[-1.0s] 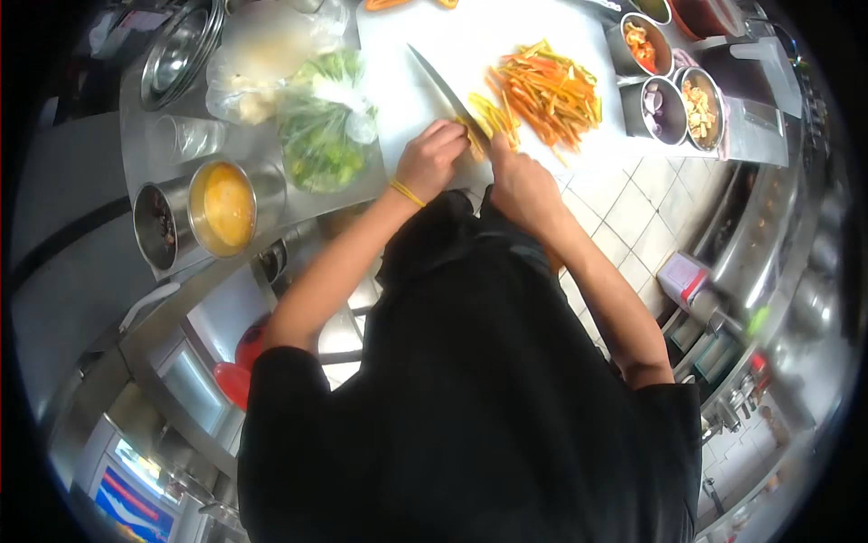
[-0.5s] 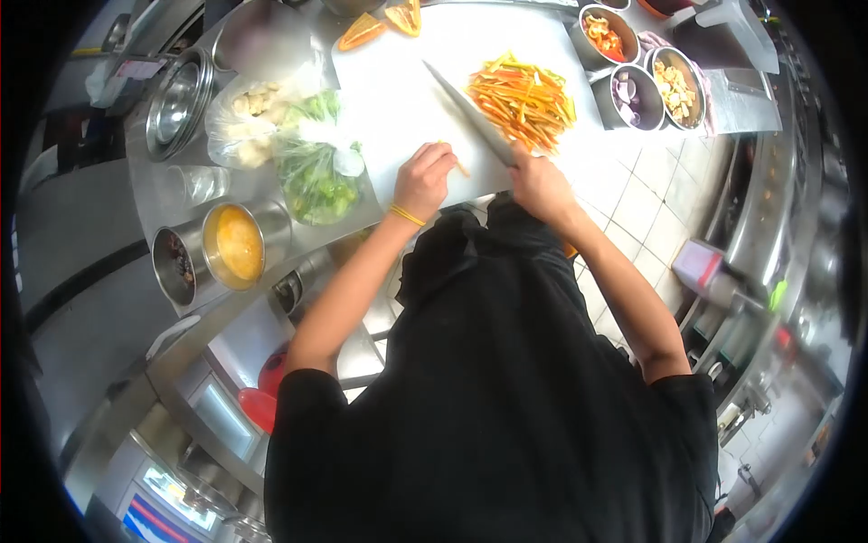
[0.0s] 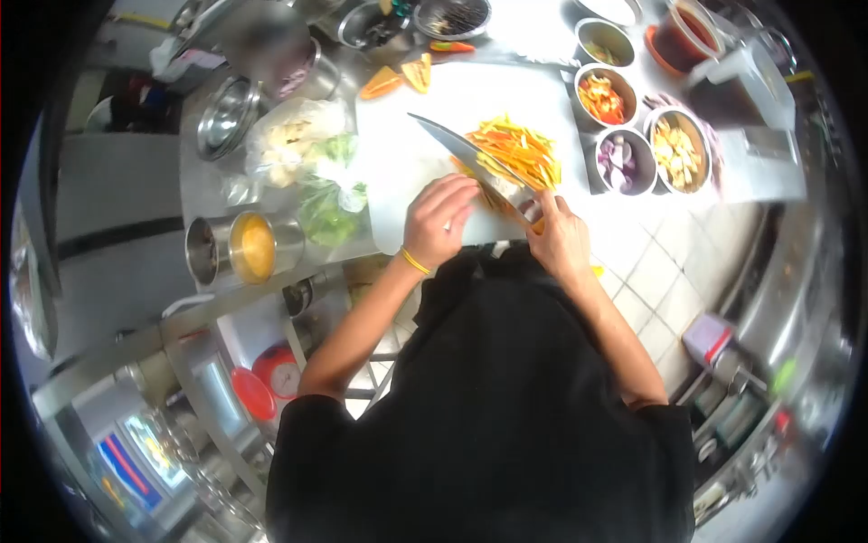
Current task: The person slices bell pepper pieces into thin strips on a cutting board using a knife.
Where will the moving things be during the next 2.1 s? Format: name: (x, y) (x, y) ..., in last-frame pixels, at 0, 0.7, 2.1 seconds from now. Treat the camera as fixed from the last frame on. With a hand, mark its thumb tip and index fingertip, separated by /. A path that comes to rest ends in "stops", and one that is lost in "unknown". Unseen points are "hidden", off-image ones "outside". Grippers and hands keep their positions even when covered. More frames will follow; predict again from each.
kitchen knife: (480, 166) (475, 224) (422, 171)
orange bell pepper piece: (416, 73) (421, 65) (409, 200)
left hand: (472, 205)/(474, 189) (433, 76)/(420, 72) (385, 203)/(398, 197)
right hand: (533, 226)/(539, 202) (528, 264)/(528, 246) (463, 226)/(468, 211)

